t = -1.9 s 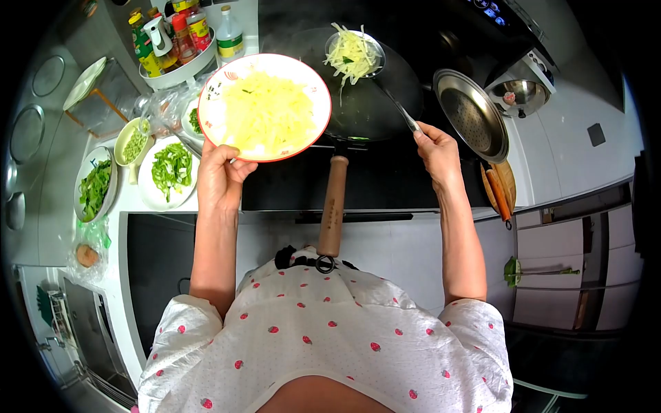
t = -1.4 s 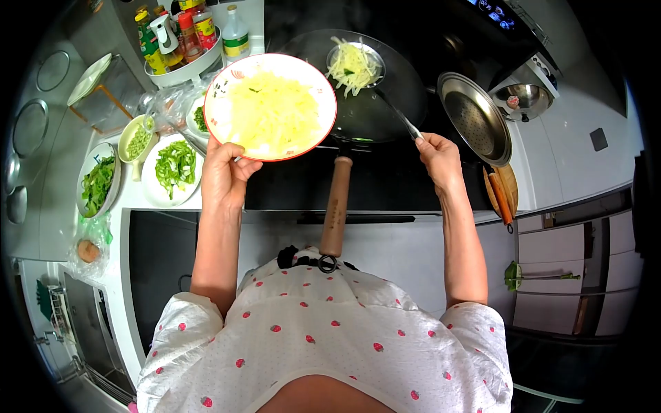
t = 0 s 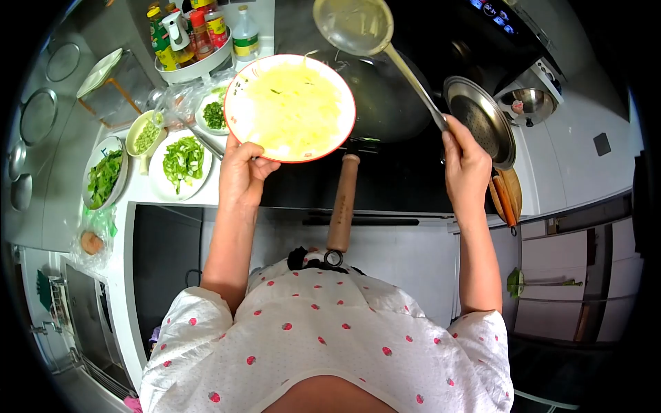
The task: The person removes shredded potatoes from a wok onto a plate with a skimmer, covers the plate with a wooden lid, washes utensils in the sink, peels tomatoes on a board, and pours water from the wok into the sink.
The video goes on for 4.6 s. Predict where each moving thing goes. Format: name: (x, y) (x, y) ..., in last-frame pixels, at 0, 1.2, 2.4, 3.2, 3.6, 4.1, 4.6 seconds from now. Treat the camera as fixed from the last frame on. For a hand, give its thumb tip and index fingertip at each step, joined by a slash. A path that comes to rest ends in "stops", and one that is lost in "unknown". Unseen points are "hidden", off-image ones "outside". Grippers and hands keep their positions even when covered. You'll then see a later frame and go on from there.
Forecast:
red-rimmed plate of shredded potatoes: (289, 108) (252, 113) (257, 115) (265, 112) (264, 112) stops
metal mesh skimmer: (380, 43) (355, 90) (352, 88) (402, 103) (379, 95) (417, 98) (389, 99)
left hand: (262, 148)/(253, 118) (225, 155)/(216, 131) (230, 157)/(221, 132) stops
right hand: (448, 134)/(449, 118) (400, 116)/(395, 111) (388, 114)/(386, 108) (438, 134)/(435, 125) (421, 133)/(417, 128) (451, 135)/(449, 125) (432, 134)/(427, 131)

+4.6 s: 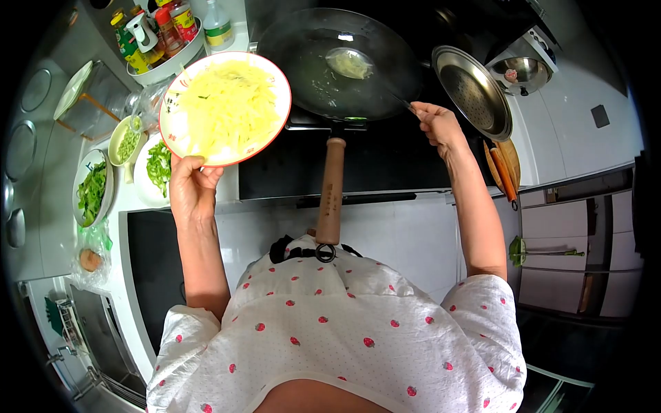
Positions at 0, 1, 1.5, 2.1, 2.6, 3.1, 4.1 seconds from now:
red-rimmed plate of shredded potatoes: (225, 108) (214, 114) (223, 112) (229, 112) (225, 116) (230, 113) (240, 105)
metal mesh skimmer: (368, 75) (328, 67) (372, 41) (382, 75) (340, 66) (402, 69) (369, 73)
left hand: (199, 157)/(190, 132) (191, 165)/(181, 141) (197, 161)/(186, 136) (203, 160)/(194, 135) (201, 164)/(190, 138) (204, 161)/(194, 136) (213, 150)/(205, 126)
right hand: (418, 111)/(413, 106) (376, 92)/(373, 86) (421, 80)/(418, 74) (419, 101)/(417, 91) (384, 90)/(381, 87) (440, 99)/(438, 91) (422, 113)/(421, 117)

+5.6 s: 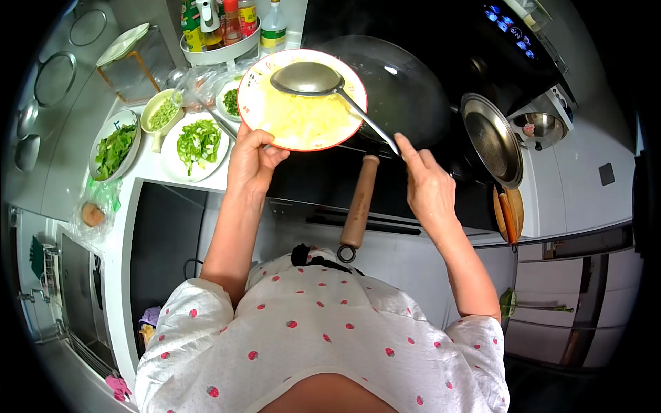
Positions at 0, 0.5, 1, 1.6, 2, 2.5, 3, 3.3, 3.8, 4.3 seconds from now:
red-rimmed plate of shredded potatoes: (302, 100) (286, 99) (254, 108) (232, 155) (216, 175) (204, 222) (155, 226) (136, 216) (191, 202) (259, 232)
metal mesh skimmer: (334, 89) (330, 84) (298, 95) (246, 135) (249, 137) (225, 197) (178, 213) (156, 204) (191, 213) (250, 240)
left hand: (270, 137)/(263, 110) (252, 137)/(249, 117) (223, 151)/(217, 124) (201, 199)/(199, 161) (194, 223)/(188, 192) (196, 269)/(182, 243) (157, 271)/(145, 247) (132, 263)/(119, 232) (160, 244)/(163, 212) (219, 260)/(225, 228)
right hand: (413, 167)/(401, 140) (396, 168)/(392, 144) (378, 173)/(369, 151) (357, 213)/(338, 189) (352, 222)/(336, 199) (335, 254)/(319, 235) (269, 266)/(246, 254) (237, 263)/(213, 249) (254, 294)/(247, 274) (298, 318)/(298, 303)

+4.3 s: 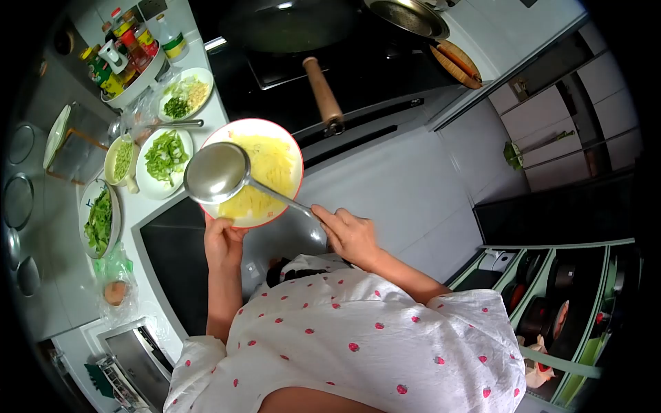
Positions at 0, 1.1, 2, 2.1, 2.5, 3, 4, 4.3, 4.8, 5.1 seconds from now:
red-rimmed plate of shredded potatoes: (249, 173) (422, 110) (502, 86) (500, 78) (486, 52) (478, 45) (467, 42) stops
metal mesh skimmer: (244, 181) (436, 126) (521, 85) (516, 74) (499, 49) (485, 41) (469, 38) stops
left hand: (229, 219)/(219, 192) (404, 126)/(398, 108) (498, 94)/(493, 83) (496, 86)/(491, 76) (485, 59)/(476, 50) (480, 53)/(471, 45) (470, 49)/(462, 46) (467, 49)/(463, 48) (465, 48)/(458, 47) (462, 57)/(453, 59)
right hand: (328, 226)/(318, 209) (459, 185)/(463, 171) (526, 121)/(520, 117) (524, 108)/(519, 105) (510, 77)/(505, 78) (494, 56)/(489, 58) (478, 51)/(475, 54) (477, 50)/(475, 52) (482, 56)/(477, 55) (482, 56)/(477, 54)

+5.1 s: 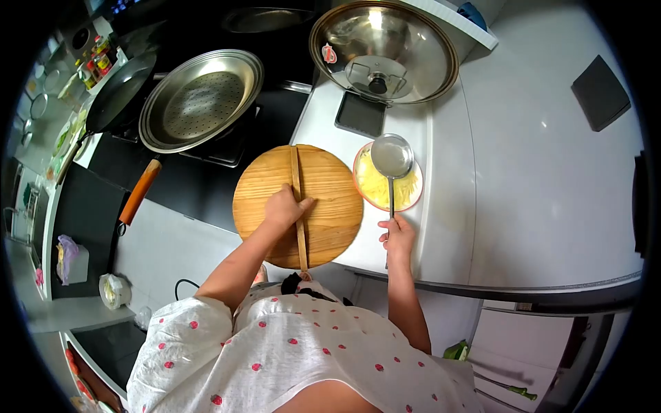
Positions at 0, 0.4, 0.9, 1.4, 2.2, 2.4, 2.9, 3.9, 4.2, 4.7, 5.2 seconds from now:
metal mesh skimmer: (391, 176) (387, 178) (383, 161) (342, 139) (383, 188) (417, 185) (436, 190) (431, 185) (429, 186) (427, 177) (421, 163)
round wooden lid: (297, 206) (292, 211) (286, 207) (239, 208) (270, 169) (301, 134) (330, 71) (356, 76) (343, 58) outside outside
left hand: (310, 201)/(288, 195) (294, 202)/(286, 197) (280, 209)/(265, 210) (221, 222)/(207, 216) (255, 186)/(246, 183) (287, 151)/(275, 149) (320, 83)/(306, 85) (353, 84)/(343, 86) (330, 71)/(323, 70) outside outside
right hand: (391, 221)/(390, 213) (389, 224)/(387, 216) (389, 212)/(389, 202) (362, 224)/(351, 214) (384, 256)/(386, 241) (409, 251)/(413, 236) (419, 256)/(422, 242) (417, 247)/(419, 234) (413, 248)/(415, 235) (411, 242)/(414, 228) (411, 230)/(413, 216)

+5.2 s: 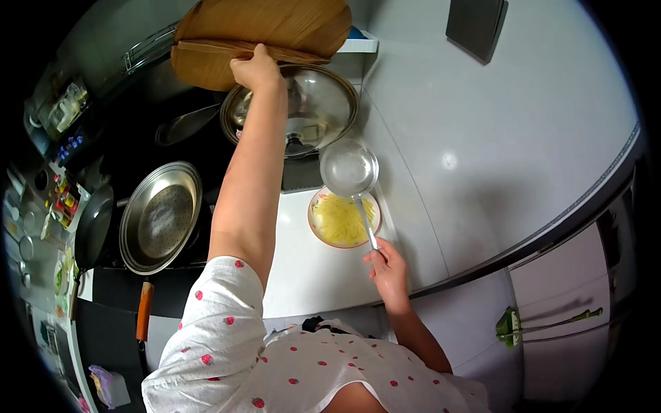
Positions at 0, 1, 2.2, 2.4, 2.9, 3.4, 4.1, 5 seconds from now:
metal mesh skimmer: (355, 192) (334, 177) (366, 194) (366, 194) (353, 207) (343, 215) (273, 218) (92, 405)
round wooden lid: (260, 39) (274, 35) (274, 169) (272, 207) (282, 265) (267, 265) (256, 254) (256, 254)
left hand: (261, 45)/(250, 50) (268, 34)/(260, 38) (179, 148)/(184, 142) (227, 195)/(227, 190) (267, 253)/(260, 251) (262, 250)/(256, 250) (282, 273)/(282, 270) (105, 407)/(103, 402)
right hand: (374, 253)/(372, 240) (359, 227)/(357, 218) (382, 245)/(379, 235) (382, 246)/(381, 236) (377, 256)/(376, 246) (369, 262)/(366, 253) (309, 272)/(306, 258) (116, 412)/(105, 405)

